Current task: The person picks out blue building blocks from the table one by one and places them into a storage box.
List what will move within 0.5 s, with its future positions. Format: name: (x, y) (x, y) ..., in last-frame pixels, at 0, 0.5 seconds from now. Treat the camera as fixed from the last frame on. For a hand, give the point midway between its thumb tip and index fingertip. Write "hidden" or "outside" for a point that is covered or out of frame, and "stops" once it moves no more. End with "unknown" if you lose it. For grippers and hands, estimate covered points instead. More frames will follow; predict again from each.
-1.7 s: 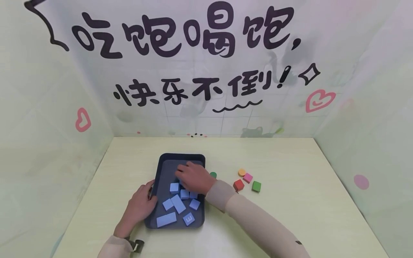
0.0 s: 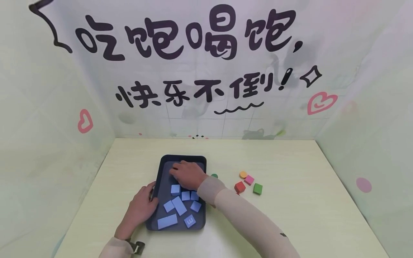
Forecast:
right hand: (168, 174) (177, 178)

